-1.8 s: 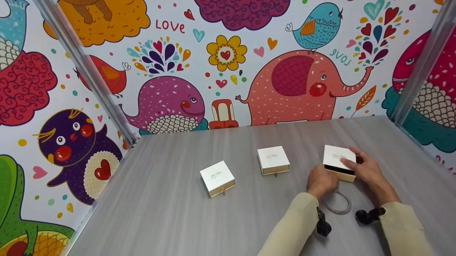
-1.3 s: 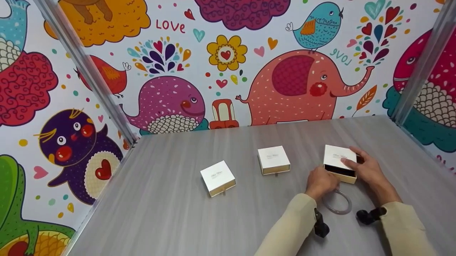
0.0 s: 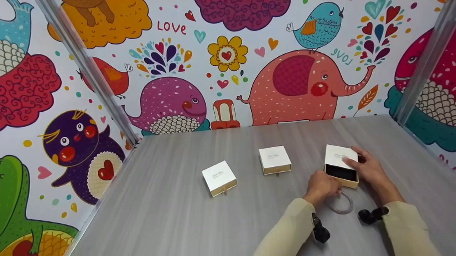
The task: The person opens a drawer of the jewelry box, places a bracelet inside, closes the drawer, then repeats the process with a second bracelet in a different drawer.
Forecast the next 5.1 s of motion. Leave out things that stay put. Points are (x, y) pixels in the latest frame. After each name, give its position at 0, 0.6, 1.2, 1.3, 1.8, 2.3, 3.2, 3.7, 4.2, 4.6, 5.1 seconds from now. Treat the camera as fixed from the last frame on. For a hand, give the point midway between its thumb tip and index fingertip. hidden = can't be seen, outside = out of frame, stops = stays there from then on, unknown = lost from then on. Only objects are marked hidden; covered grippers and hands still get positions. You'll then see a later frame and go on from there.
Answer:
pale translucent bangle bracelet: (338, 203) (338, 203) (338, 203) (338, 203) (338, 203) (338, 203) (338, 203) (338, 205) (337, 204) (334, 199) (334, 192)
left hand: (339, 190) (339, 194) (339, 196) (338, 197) (337, 198) (336, 197) (328, 198) (325, 197) (324, 195) (323, 193) (324, 188)

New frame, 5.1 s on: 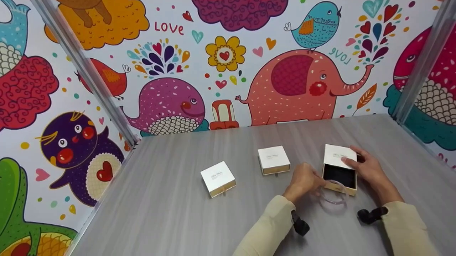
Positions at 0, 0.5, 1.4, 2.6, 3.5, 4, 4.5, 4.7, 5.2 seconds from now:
pale translucent bangle bracelet: (333, 192) (335, 185) (335, 176) stops
left hand: (323, 188) (321, 182) (326, 175) (325, 176) (326, 175) (331, 176) (333, 185) (336, 189) (338, 196)

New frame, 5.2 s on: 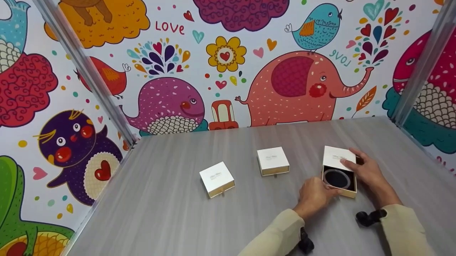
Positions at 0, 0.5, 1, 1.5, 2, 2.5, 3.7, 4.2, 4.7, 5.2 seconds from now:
left hand: (337, 197) (337, 198) (336, 198) (336, 198) (337, 198) (337, 194) (335, 192) (337, 191) (338, 189) (338, 187)

